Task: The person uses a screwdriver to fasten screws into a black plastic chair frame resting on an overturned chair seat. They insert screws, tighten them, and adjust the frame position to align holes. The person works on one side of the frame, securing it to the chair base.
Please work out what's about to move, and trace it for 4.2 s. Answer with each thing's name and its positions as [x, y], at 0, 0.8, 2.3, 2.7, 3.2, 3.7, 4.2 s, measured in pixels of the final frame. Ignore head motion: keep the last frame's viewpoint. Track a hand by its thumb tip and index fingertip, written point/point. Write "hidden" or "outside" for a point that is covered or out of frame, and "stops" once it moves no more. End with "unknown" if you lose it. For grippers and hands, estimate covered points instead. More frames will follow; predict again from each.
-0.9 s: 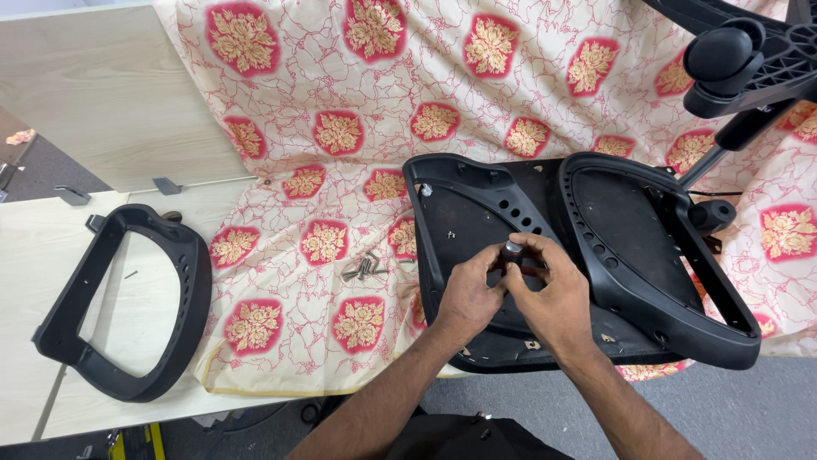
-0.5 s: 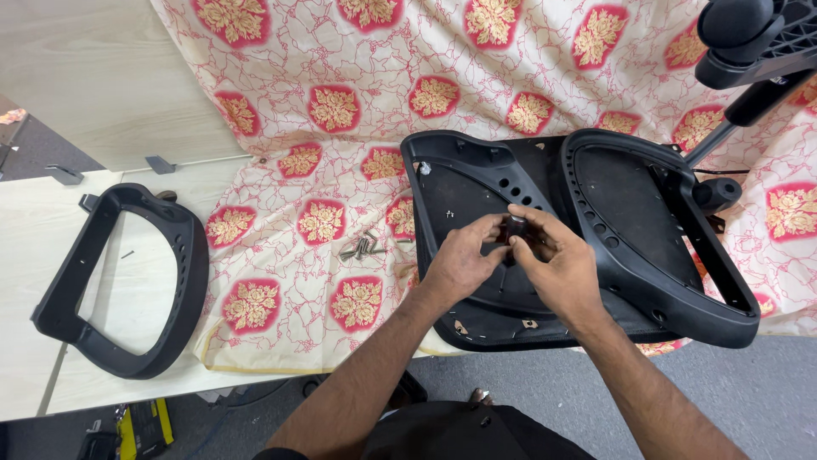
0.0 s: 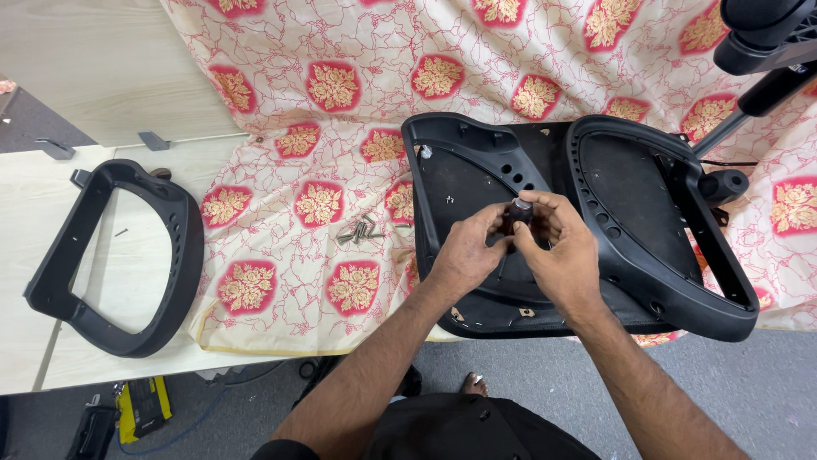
left hand: [518, 239]/[517, 210] [520, 231]/[513, 201] [526, 235]/[519, 207] [533, 235]/[519, 213] [534, 242]/[514, 218] stops

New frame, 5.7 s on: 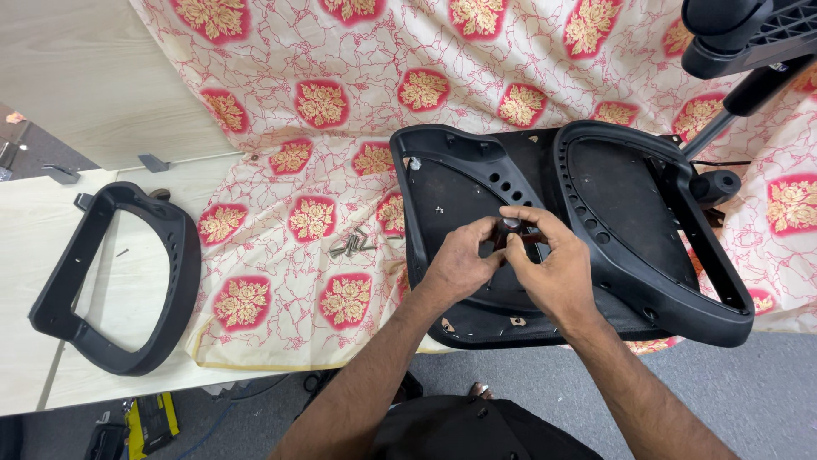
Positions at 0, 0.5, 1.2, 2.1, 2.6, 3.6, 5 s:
left hand: [512, 253]/[508, 230] [513, 250]/[507, 228] [507, 243]/[503, 231] [511, 244]/[510, 231] [509, 244]/[504, 230] [508, 237]/[507, 220] [507, 237]/[506, 211]

